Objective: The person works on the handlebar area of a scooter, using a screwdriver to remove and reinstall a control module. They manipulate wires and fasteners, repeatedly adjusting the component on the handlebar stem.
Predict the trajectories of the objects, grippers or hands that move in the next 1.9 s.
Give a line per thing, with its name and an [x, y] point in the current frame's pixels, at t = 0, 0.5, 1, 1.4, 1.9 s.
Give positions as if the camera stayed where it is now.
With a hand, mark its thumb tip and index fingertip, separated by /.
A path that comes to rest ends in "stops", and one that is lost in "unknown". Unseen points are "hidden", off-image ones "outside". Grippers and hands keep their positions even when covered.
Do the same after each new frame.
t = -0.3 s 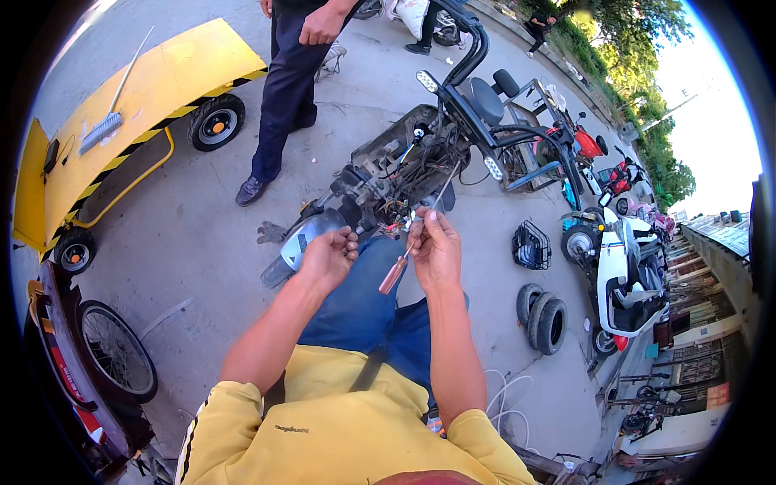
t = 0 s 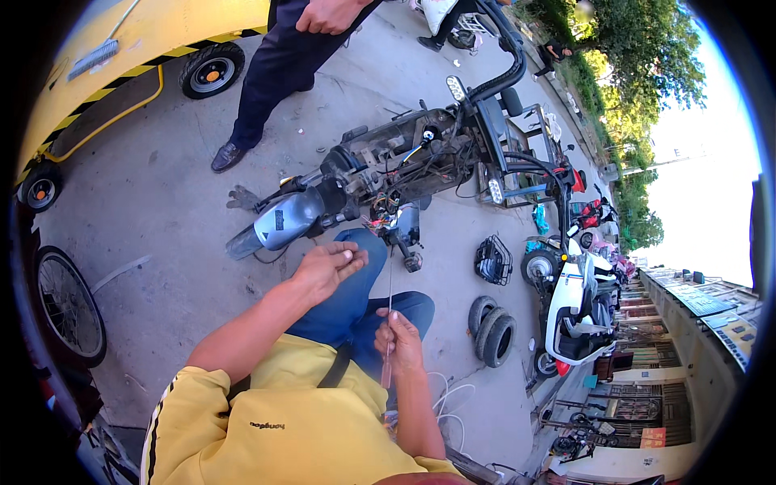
long screwdriver with translucent red handle: [389, 318] [375, 312] [366, 307] stops
left hand: [347, 253]/[355, 249] [341, 220]/[350, 216] [354, 211]/[362, 213] [358, 210]/[366, 212] [361, 212]/[369, 215]
right hand: [399, 309]/[384, 310] [373, 326]/[363, 314] [367, 322]/[358, 311] unknown

